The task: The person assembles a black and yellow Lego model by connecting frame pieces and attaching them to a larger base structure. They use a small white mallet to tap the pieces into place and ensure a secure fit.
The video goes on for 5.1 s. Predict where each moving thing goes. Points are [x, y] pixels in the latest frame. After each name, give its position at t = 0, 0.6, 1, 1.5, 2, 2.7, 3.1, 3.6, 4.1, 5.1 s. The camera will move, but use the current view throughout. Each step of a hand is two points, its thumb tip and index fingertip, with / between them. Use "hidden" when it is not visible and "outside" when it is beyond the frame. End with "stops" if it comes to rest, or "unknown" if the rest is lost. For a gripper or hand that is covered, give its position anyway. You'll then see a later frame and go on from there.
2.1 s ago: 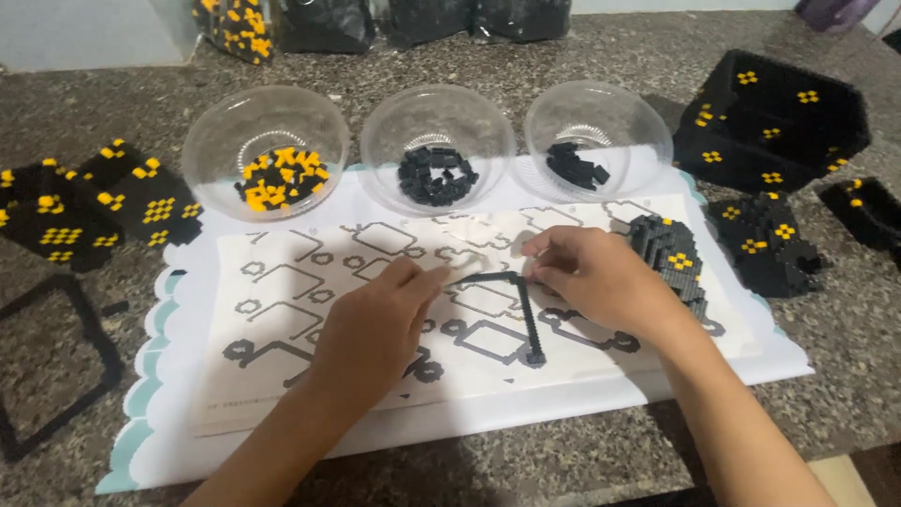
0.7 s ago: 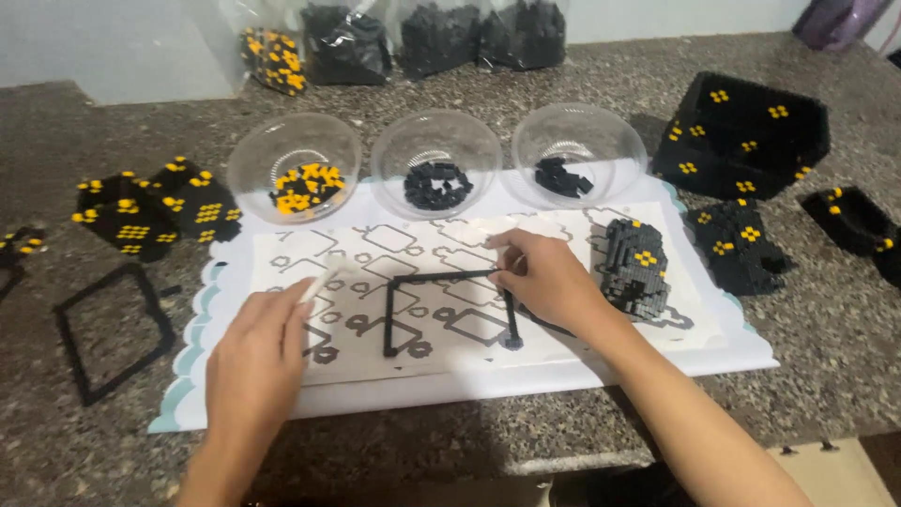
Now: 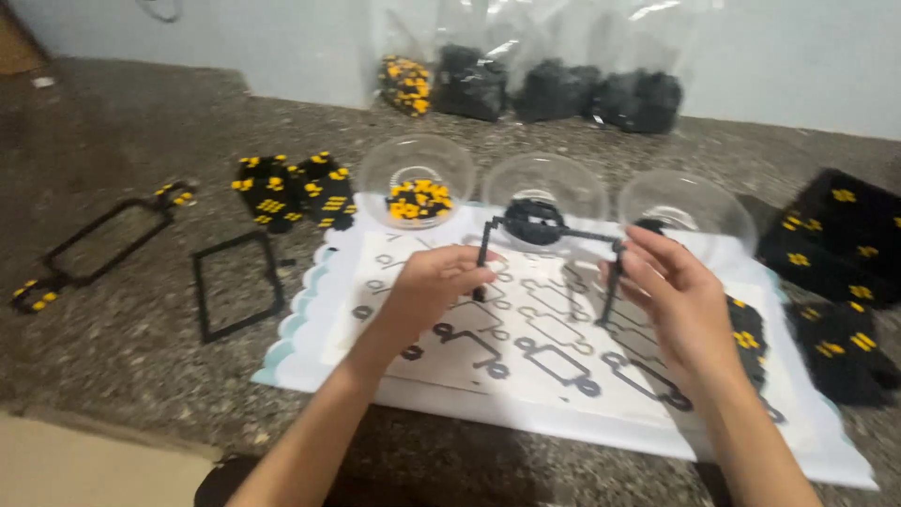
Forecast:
black U-shaped brick frame: [556, 232] [515, 267] [547, 255] [607, 220] [607, 219] [627, 208] [613, 214] stops
black rectangular brick frame: [239, 284] [239, 284] [225, 264] [244, 266] [440, 296] [540, 343] [510, 338] [511, 335] [515, 341] [515, 341]
left hand: [491, 276]/[492, 255] [432, 319]/[439, 296] [277, 286]/[237, 267] [212, 290]/[214, 261] [393, 318]/[399, 293] [583, 413]/[583, 385] [533, 395]/[547, 374] [588, 384]/[576, 334] [302, 271]/[288, 248] [256, 276]/[282, 242]
right hand: [623, 259]/[629, 230] [570, 286]/[553, 319] [607, 264]/[578, 277] [669, 239]/[638, 247] [670, 237]/[639, 245] [692, 233]/[659, 241] [680, 238]/[648, 247] stops

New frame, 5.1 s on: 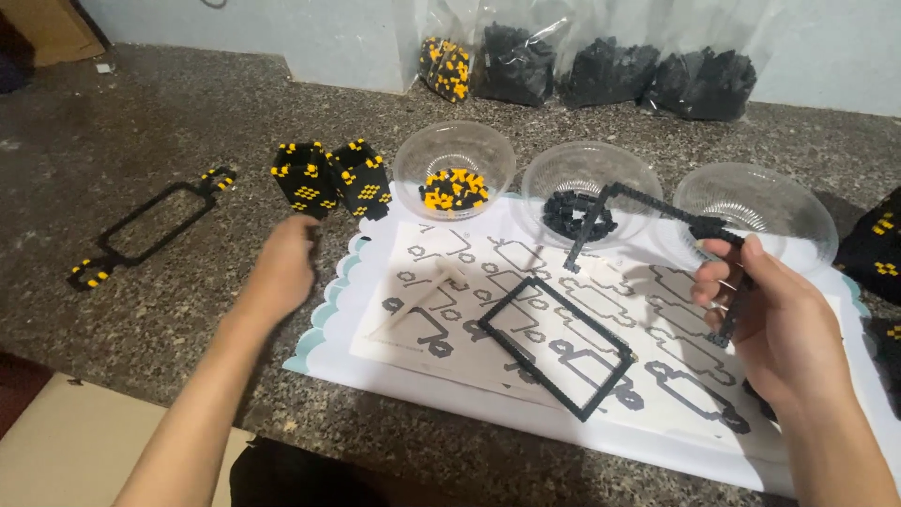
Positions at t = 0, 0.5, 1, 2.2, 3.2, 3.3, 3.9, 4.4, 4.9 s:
black U-shaped brick frame: [670, 211] [672, 213] [681, 205] [641, 225] [667, 210] [663, 211] [649, 225] [648, 233] [647, 234]
small black brick: hidden hidden hidden hidden hidden hidden [488, 262] [501, 294] hidden
left hand: [292, 260]/[318, 227] [268, 225]/[261, 243] [326, 266]/[293, 258] [477, 232]/[458, 251] [508, 264]/[529, 257] [506, 254]/[524, 249] [505, 262]/[519, 254] [502, 266]/[525, 275] [510, 278]/[531, 282]
right hand: [748, 239]/[710, 247] [751, 241]/[710, 247] [762, 233]/[718, 241] [721, 246]/[676, 254] [746, 239]/[697, 241] [743, 239]/[695, 241] [727, 244]/[676, 252] [717, 246]/[671, 261] [715, 248]/[670, 262]

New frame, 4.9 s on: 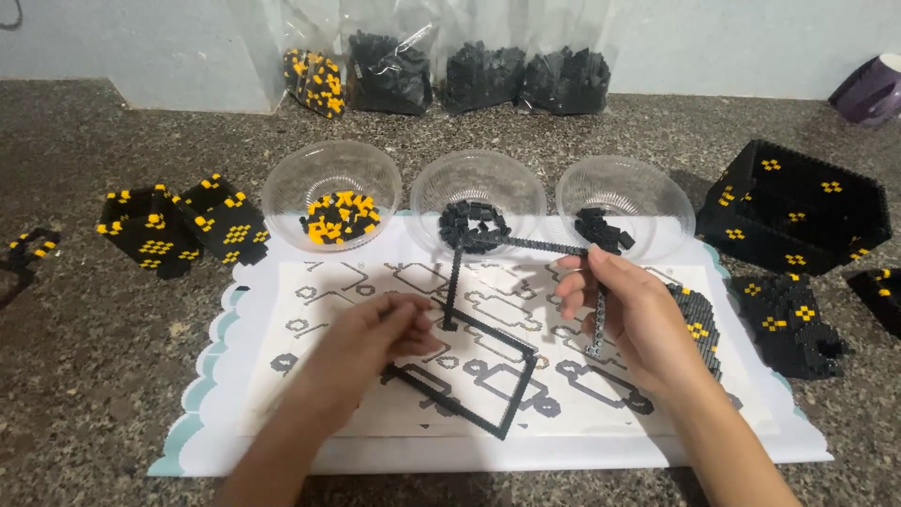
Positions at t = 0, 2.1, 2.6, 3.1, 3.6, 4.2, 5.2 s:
black U-shaped brick frame: [532, 244] [546, 234] [594, 207] [566, 219] [566, 218] [568, 217] [556, 223]
black rectangular brick frame: [462, 366] [462, 366] [462, 366] [462, 366] [462, 366] [462, 373] [320, 360]
black frame with yellow-dotted end loops: [14, 268] [77, 139] [331, 267] [135, 384] [142, 382] [108, 376] [108, 376]
small white mallet: [317, 358] [317, 358] [317, 358] [317, 358] [317, 358] [317, 358] [260, 314]
left hand: [407, 309]/[431, 308] [64, 196]/[87, 159] [414, 314]/[422, 276] [236, 399]/[252, 360] [218, 393]/[234, 360] [396, 395]/[414, 346] [279, 390]/[288, 344]
right hand: [593, 249]/[557, 267] [612, 244]/[575, 257] [667, 228]/[627, 237] [637, 233]/[602, 246] [640, 236]/[599, 246] [641, 234]/[603, 246] [629, 239]/[590, 250]

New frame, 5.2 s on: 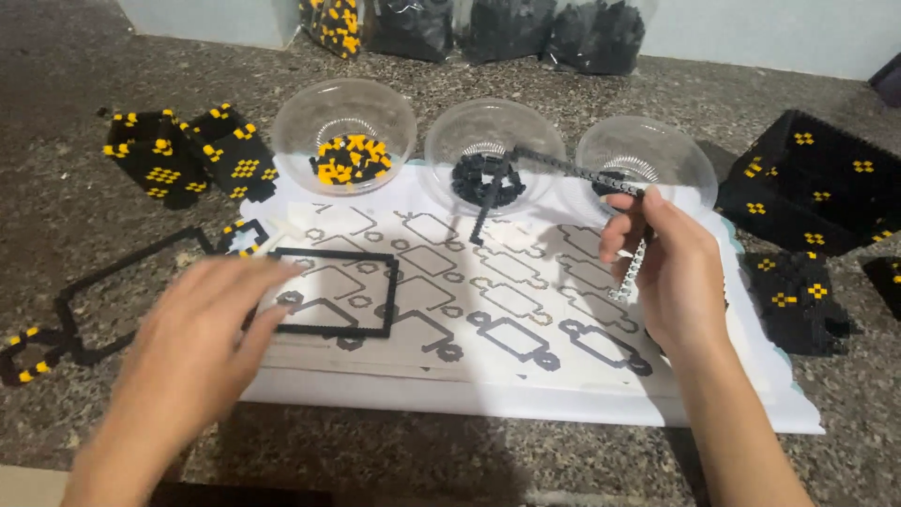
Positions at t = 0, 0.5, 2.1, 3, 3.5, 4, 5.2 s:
black U-shaped brick frame: [577, 170] [561, 177] [436, 138] [330, 67] [380, 56] [456, 92] [524, 156]
black rectangular brick frame: [327, 293] [275, 290] hidden [248, 290] stops
small white mallet: [268, 246] [203, 256] stops
large black box with yellow flowers: [814, 183] [814, 183] [835, 183] [772, 113] [519, 248] [531, 256] [512, 264]
left hand: [286, 315]/[296, 272] [368, 307]/[379, 264] [375, 188]/[397, 169] [315, 140]/[331, 111] [315, 148]/[341, 114] [360, 168]/[387, 132] [418, 201]/[434, 154]
right hand: [652, 190]/[609, 201] [635, 197]/[594, 206] [845, 241]/outside [716, 258]/[771, 160] [549, 327]/[574, 207] [556, 334]/[585, 217] [641, 279]/[614, 266]

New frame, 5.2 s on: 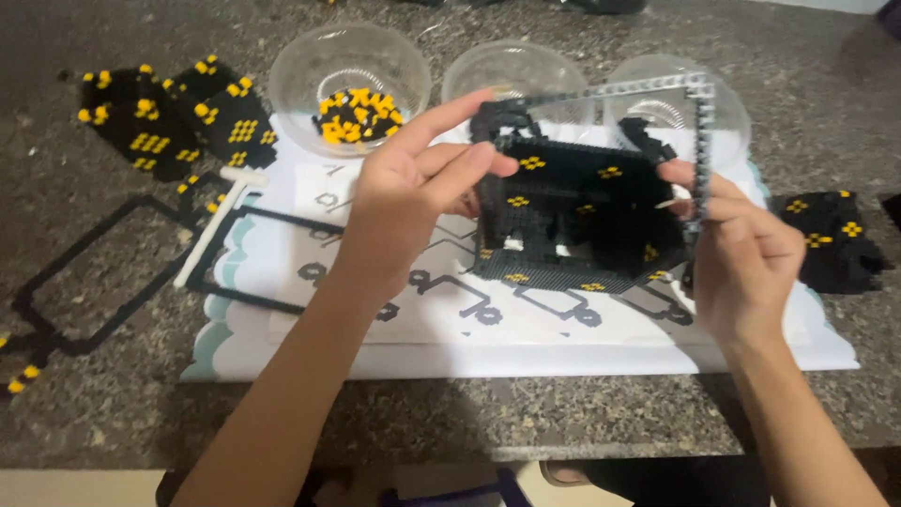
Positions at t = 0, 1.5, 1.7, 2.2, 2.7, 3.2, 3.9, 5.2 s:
black U-shaped brick frame: [598, 92] [593, 80] [608, 88] [617, 100] [621, 91] [617, 94] [618, 103] [667, 74]
left hand: [486, 149]/[490, 96] [480, 153]/[487, 104] [477, 158]/[501, 147] [490, 166]/[517, 170] [486, 159]/[514, 161] [488, 158]/[512, 176] [487, 157]/[511, 171] [511, 202]/[523, 164]
right hand: [726, 224]/[685, 213] [684, 265]/[682, 197] [746, 229]/[734, 207] [735, 231]/[730, 217] [786, 259]/[756, 243] [779, 256]/[742, 243] [749, 262]/[728, 253] [771, 250]/[762, 247]

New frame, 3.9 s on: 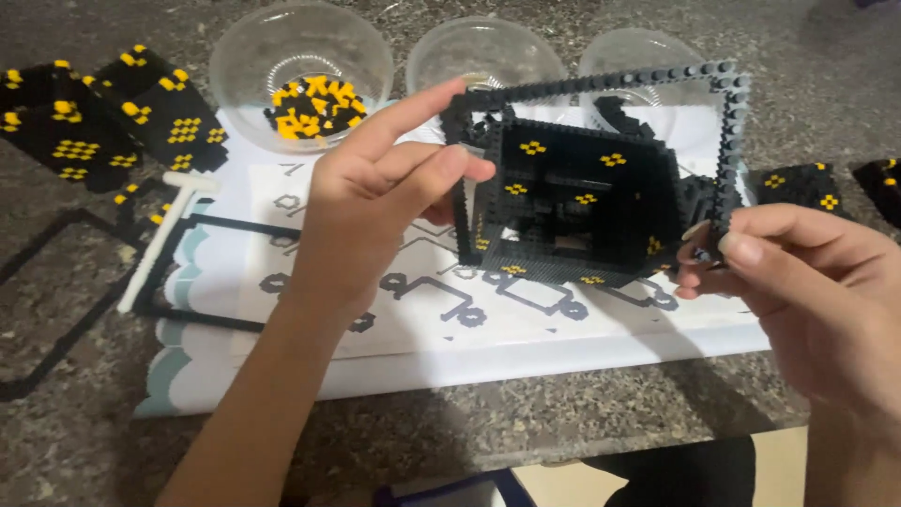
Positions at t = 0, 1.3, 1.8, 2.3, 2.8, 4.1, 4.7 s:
black U-shaped brick frame: [597, 83] [649, 48] [714, 15] [625, 118] [621, 127] [608, 136] hidden
large black box with yellow flowers: [577, 204] [577, 204] [577, 204] [577, 204] [577, 204] [600, 218] [592, 215]
left hand: [456, 152]/[484, 165] [486, 199]/[497, 155] [532, 117]/[532, 55] [525, 131]/[528, 90] [520, 147]/[526, 103] [515, 157]/[526, 128] [257, 228]/[245, 197]
right hand: [738, 248]/[716, 239] [758, 233]/[749, 230] [793, 214]/[763, 222] [722, 243]/[701, 201] [714, 232]/[702, 180] [695, 136]/[645, 116] [712, 138]/[657, 115]

